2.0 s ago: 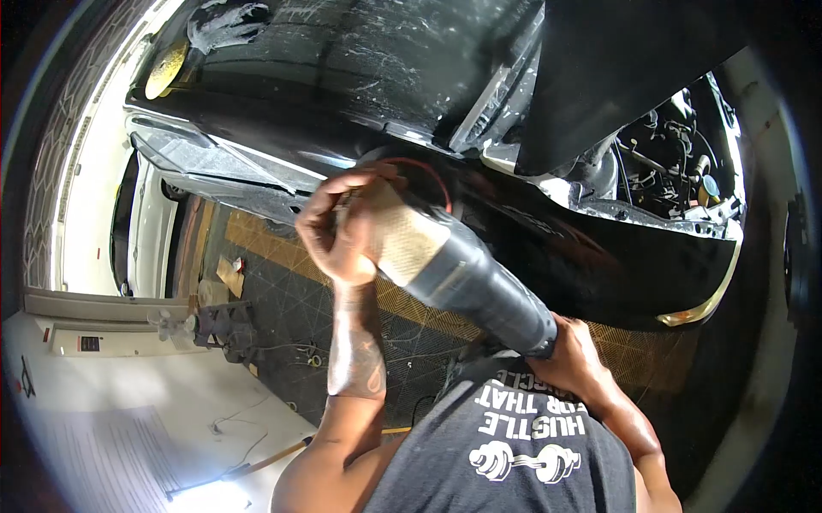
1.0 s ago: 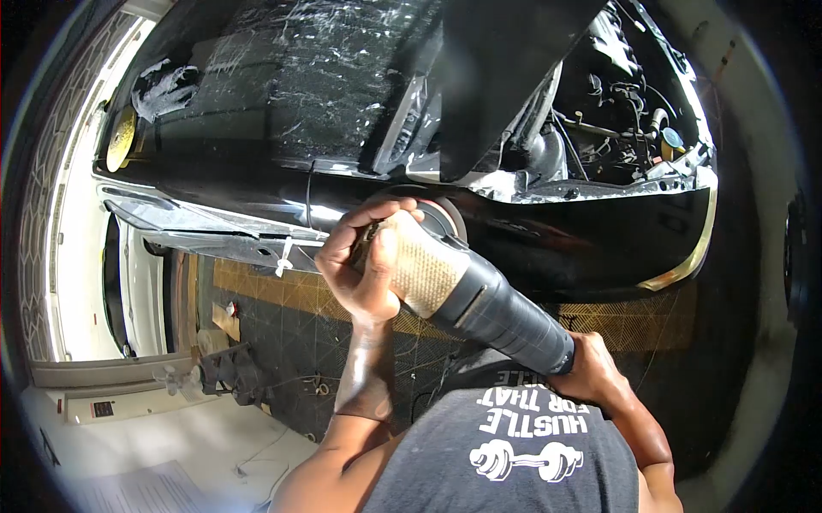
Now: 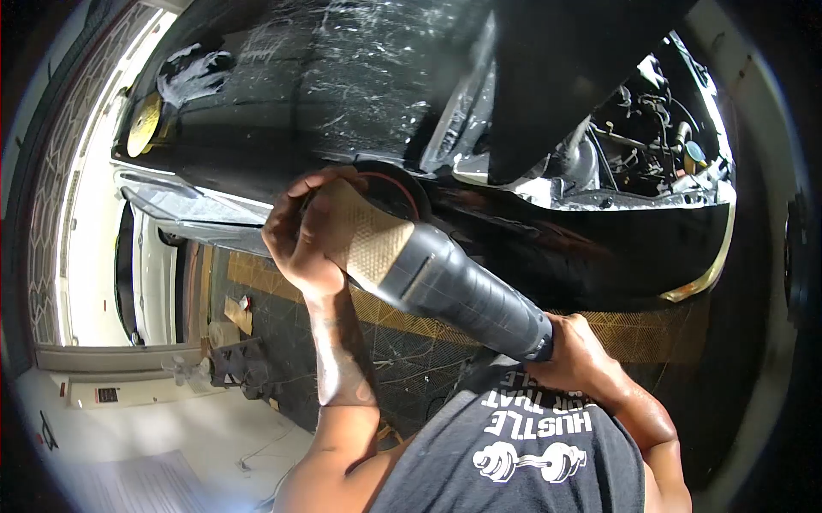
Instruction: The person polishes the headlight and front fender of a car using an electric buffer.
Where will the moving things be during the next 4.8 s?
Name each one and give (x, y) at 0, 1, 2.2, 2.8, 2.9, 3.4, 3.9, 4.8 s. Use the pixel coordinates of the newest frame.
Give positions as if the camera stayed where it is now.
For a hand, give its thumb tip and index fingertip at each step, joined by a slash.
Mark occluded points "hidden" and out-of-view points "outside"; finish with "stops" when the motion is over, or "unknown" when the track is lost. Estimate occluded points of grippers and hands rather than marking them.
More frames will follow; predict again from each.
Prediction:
electric buffer with black body and beige head: (421, 267) (475, 286) (461, 297) (448, 314) (428, 305) (428, 308) (413, 309) (507, 303)
left hand: (321, 202)/(331, 172) (401, 249)/(402, 216) (413, 299)/(422, 288) (409, 304)/(421, 297) (381, 298)/(398, 287) (382, 295)/(400, 286) (351, 261)/(369, 232) (418, 250)/(425, 214)
right hand: (531, 364)/(530, 331) (561, 359)/(561, 326) (472, 354)/(487, 330) (433, 346)/(447, 331) (428, 345)/(443, 327) (437, 355)/(449, 337) (455, 392)/(474, 345) (586, 389)/(581, 323)

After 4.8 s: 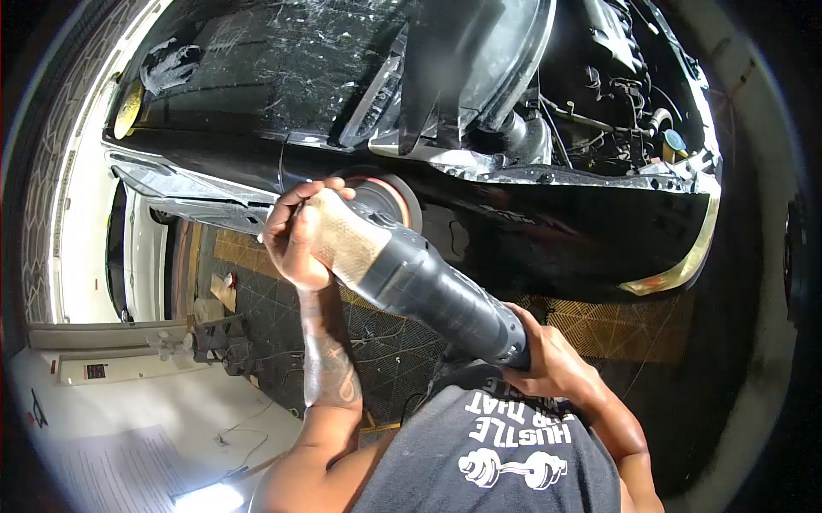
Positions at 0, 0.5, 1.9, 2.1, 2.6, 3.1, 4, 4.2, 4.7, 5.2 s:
electric buffer with black body and beige head: (401, 269) (464, 265) (452, 272) (380, 255) (320, 238) (406, 261) (401, 275) (349, 265) (332, 263) (335, 265)
left hand: (305, 212)/(316, 181) (388, 210)/(403, 173) (376, 220)/(384, 193) (292, 222)/(297, 188) (233, 197)/(240, 168) (318, 211)/(327, 181) (318, 263)/(317, 232) (265, 262)/(267, 235) (253, 263)/(253, 240) (256, 263)/(254, 240)
right hand: (509, 375)/(504, 303) (553, 384)/(555, 315) (534, 368)/(541, 306) (489, 348)/(488, 283) (443, 338)/(446, 270) (508, 359)/(512, 296) (493, 343)/(502, 297) (461, 330)/(465, 282) (455, 327)/(455, 277) (459, 331)/(461, 276)

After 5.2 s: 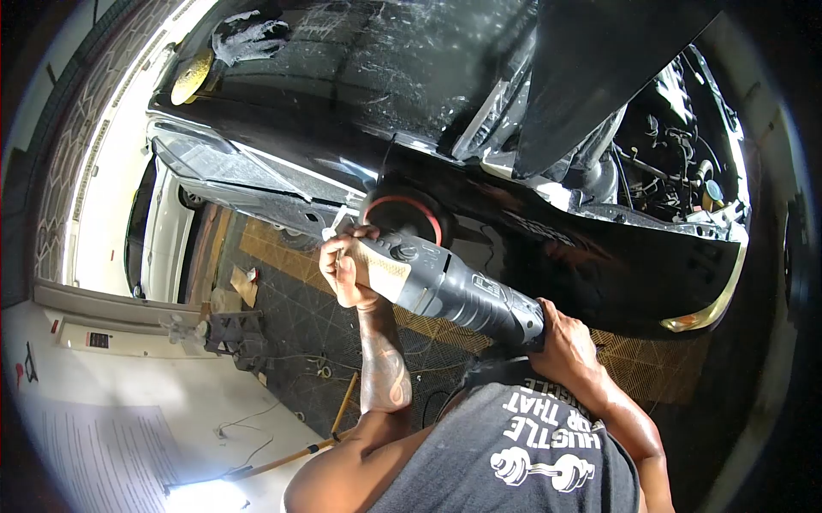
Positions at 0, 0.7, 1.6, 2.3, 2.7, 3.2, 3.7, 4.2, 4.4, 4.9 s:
electric buffer with black body and beige head: (430, 276) (418, 273) (561, 314) (491, 306) (606, 333) (620, 329) (618, 315) (691, 328) (672, 329) (560, 305)
left hand: (343, 263)/(344, 237) (333, 262)/(333, 239) (560, 318)/(587, 282) (485, 276)/(505, 262) (647, 311)/(659, 303) (653, 282)/(663, 271) (634, 262)/(644, 249) (715, 292)/(719, 283) (686, 299)/(690, 281) (502, 285)/(505, 254)
right hand: (534, 352)/(542, 300) (528, 345)/(534, 292) (542, 386)/(556, 360) (487, 365)/(506, 355) (557, 388)/(570, 381) (588, 404)/(597, 391) (601, 412)/(604, 388) (674, 410)/(674, 396) (675, 400)/(676, 379) (620, 364)/(627, 335)

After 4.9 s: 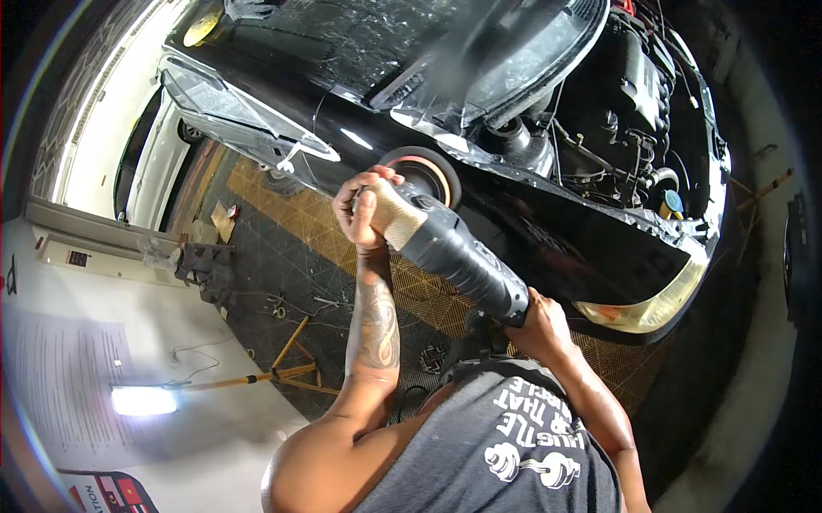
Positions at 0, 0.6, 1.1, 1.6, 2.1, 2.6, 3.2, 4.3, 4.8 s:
electric buffer with black body and beige head: (434, 237) (406, 226) (376, 211) (380, 222) (434, 244) (525, 300) (429, 261) (432, 279) (533, 329)
left hand: (366, 197)/(374, 175) (327, 202)/(328, 181) (306, 199)/(303, 185) (313, 216)/(304, 202) (355, 218)/(365, 193) (509, 282)/(512, 250) (380, 230)/(385, 213) (416, 260)/(421, 244) (544, 347)/(579, 320)
right hand: (509, 325)/(524, 299) (495, 305)/(511, 281) (472, 286)/(491, 263) (479, 289)/(492, 268) (516, 323)/(530, 301) (559, 372)/(572, 351) (486, 335)/(503, 321) (445, 340)/(458, 332) (491, 370)/(496, 362)

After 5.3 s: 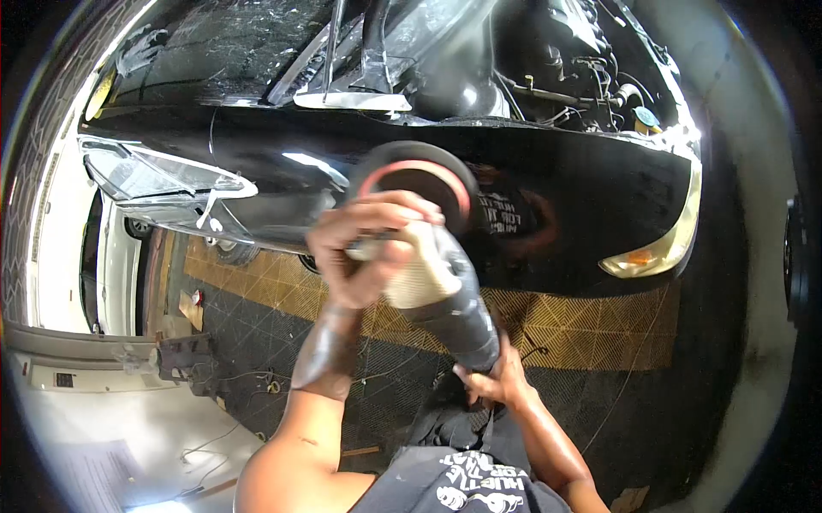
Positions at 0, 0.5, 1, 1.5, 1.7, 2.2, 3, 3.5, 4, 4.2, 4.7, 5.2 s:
electric buffer with black body and beige head: (434, 280) (349, 294) (428, 335) (497, 340) (463, 334) (439, 329) (524, 335) (537, 331) (490, 333) (475, 336) (428, 332) (463, 337)
left hand: (408, 252)/(410, 216) (240, 256)/(254, 218) (354, 276)/(381, 239) (514, 317)/(531, 290) (435, 312)/(460, 270) (376, 323)/(386, 289) (544, 340)/(568, 306) (570, 344)/(577, 339) (493, 343)/(511, 309) (463, 343)/(482, 310) (369, 328)/(378, 300) (434, 337)/(451, 309)
right hand: (461, 369)/(489, 323) (425, 375)/(426, 310) (451, 388)/(472, 336) (492, 385)/(513, 334) (480, 373)/(502, 326) (462, 363)/(484, 323) (504, 364)/(530, 325) (525, 361)/(524, 331) (494, 357)/(514, 320) (486, 358)/(506, 320) (458, 358)/(475, 320) (477, 363)/(492, 325)

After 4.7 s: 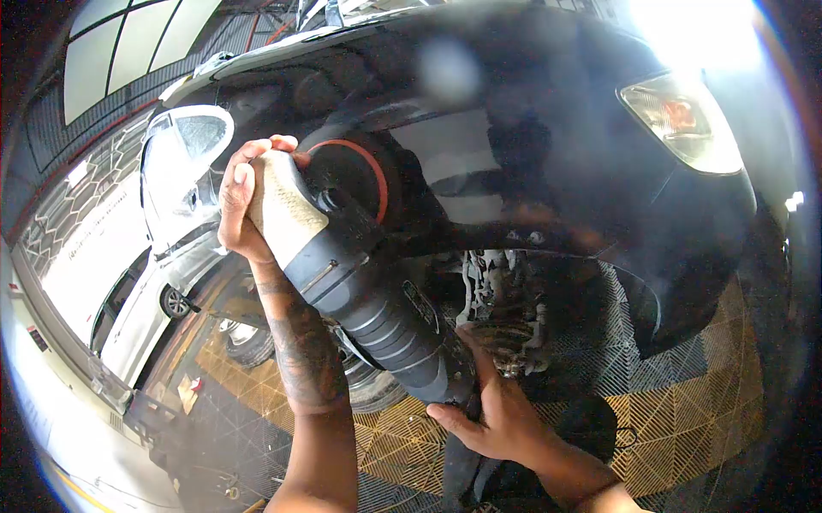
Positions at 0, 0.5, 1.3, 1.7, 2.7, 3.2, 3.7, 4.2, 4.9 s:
electric buffer with black body and beige head: (344, 272) (407, 267) (455, 263) (415, 269) (339, 298) (349, 285) (480, 252) (461, 254) (368, 282)
left hand: (233, 177)/(265, 145) (299, 130)/(342, 96) (356, 93)/(406, 68) (308, 113)/(360, 84) (231, 209)/(256, 176) (236, 193)/(263, 159) (387, 79)/(408, 53) (357, 79)/(408, 61) (254, 163)/(291, 129)
right hand: (433, 415)/(469, 327) (475, 427)/(508, 348) (498, 422)/(535, 349) (477, 422)/(514, 346) (432, 422)/(459, 339) (448, 419)/(476, 336) (525, 421)/(560, 335) (511, 418)/(537, 343) (456, 428)/(482, 344)

